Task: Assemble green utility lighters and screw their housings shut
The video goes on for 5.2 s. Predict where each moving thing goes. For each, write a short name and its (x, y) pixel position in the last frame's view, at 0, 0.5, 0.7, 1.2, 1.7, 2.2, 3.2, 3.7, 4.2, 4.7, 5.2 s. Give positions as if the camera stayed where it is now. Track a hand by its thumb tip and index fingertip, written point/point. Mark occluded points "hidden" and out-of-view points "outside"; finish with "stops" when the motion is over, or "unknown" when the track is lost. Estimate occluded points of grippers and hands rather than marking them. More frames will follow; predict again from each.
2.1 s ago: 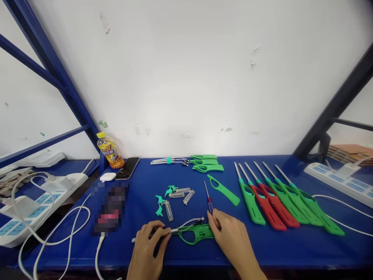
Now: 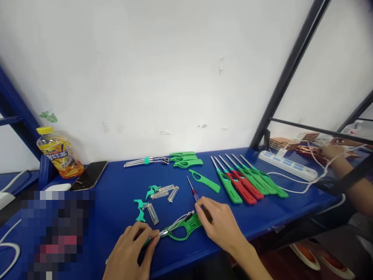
green lighter housing half: (189, 226) (187, 228) (188, 227) (189, 225) (189, 227) (189, 229) (192, 233) stops
teal plastic trigger: (140, 216) (140, 216) (140, 216) (140, 216) (140, 216) (139, 224) (178, 233) (184, 236) (184, 234) (184, 229) (187, 230)
right hand: (198, 207)/(197, 213) (188, 219)/(192, 219) (191, 221)/(194, 223) (197, 221)/(193, 223) (198, 224)/(193, 223) (199, 226)/(195, 228) stops

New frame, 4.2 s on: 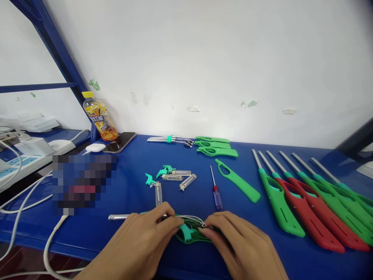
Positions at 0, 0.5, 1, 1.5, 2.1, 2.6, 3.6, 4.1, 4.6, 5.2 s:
teal plastic trigger: (186, 232) (187, 226) (192, 229) stops
left hand: (173, 223)/(187, 226) (175, 218)/(183, 226) (178, 224)/(185, 232) (180, 222)/(191, 225) (179, 219)/(188, 224) (171, 215)/(190, 217) (169, 217)/(192, 218) (167, 220)/(191, 221) (168, 217)/(192, 219) (170, 219)/(191, 219)
right hand: (208, 229)/(205, 228) (207, 231)/(205, 229) (209, 232)/(204, 231) (209, 235)/(204, 236) (214, 232)/(203, 233) (210, 231)/(202, 231) (211, 232)/(204, 235) stops

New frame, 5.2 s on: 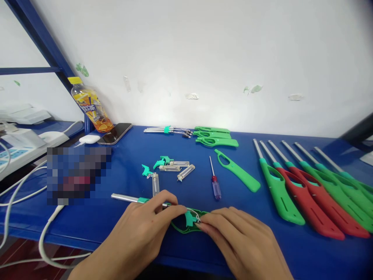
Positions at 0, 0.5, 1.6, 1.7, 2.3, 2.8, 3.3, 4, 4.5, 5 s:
left hand: (166, 210)/(188, 210) (166, 210)/(189, 208) (182, 223)/(189, 217) (182, 223)/(189, 218) (181, 223)/(190, 222) (180, 222)/(189, 224) (177, 220)/(189, 214) (155, 203)/(163, 215) (158, 206)/(164, 217) (153, 192)/(156, 195)
right hand: (210, 224)/(201, 226) (204, 225)/(198, 225) (208, 226)/(202, 229) (208, 225)/(202, 229) (203, 224)/(200, 230) (201, 228)/(202, 234) (201, 229)/(198, 228) (199, 230)/(199, 226) (199, 230)/(200, 228) (204, 224)/(201, 226)

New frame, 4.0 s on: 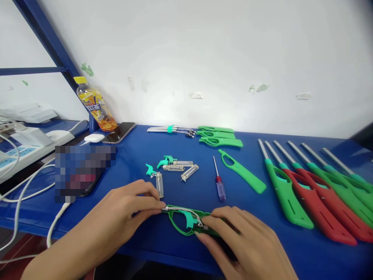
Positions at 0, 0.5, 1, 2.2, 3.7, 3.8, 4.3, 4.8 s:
metal nozzle tube with teal collar and wires: (165, 208) (166, 209) (163, 208) (162, 209) (161, 210) (161, 210) (159, 212) (159, 212)
clear plastic fuel tank: (160, 185) (160, 185) (160, 185) (160, 187) (160, 185) (160, 184) (159, 188) (187, 179)
left hand: (159, 202)/(167, 214) (162, 205)/(168, 216) (157, 191)/(160, 194) (163, 187)/(162, 172) (163, 195)/(160, 173) (163, 192)/(158, 174) (164, 182)/(151, 167) (153, 169)/(153, 174)
right hand: (204, 230)/(203, 227) (203, 230)/(204, 229) (209, 224)/(205, 227) (213, 222)/(206, 226) (212, 221)/(205, 226) (212, 222)/(206, 226) (186, 200)/(183, 194) (187, 180)/(188, 187)

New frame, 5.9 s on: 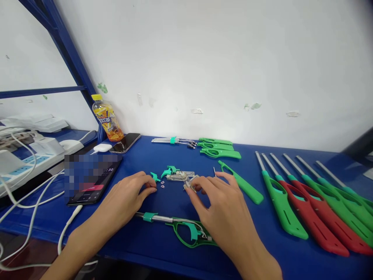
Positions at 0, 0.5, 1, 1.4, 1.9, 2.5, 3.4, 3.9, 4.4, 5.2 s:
clear plastic fuel tank: (192, 186) (188, 184) (186, 188) (182, 195) (179, 196) (180, 194) (178, 196) (176, 199) (178, 195) (175, 199)
left hand: (155, 187)/(155, 191) (155, 189)/(157, 194) (163, 190)/(160, 194) (166, 182)/(164, 189) (164, 181)/(166, 186) (162, 179)/(163, 184) (159, 178)/(161, 184) (160, 179)/(162, 184) (158, 178)/(161, 183) (158, 180)/(160, 186)
right hand: (191, 186)/(191, 192) (190, 187)/(183, 182) (189, 189)/(187, 192) (182, 195)/(178, 194) (178, 196)/(174, 194) (177, 196)/(173, 190) (177, 197)/(173, 190) (174, 201)/(169, 193) (176, 196)/(173, 191) (174, 203)/(170, 195)

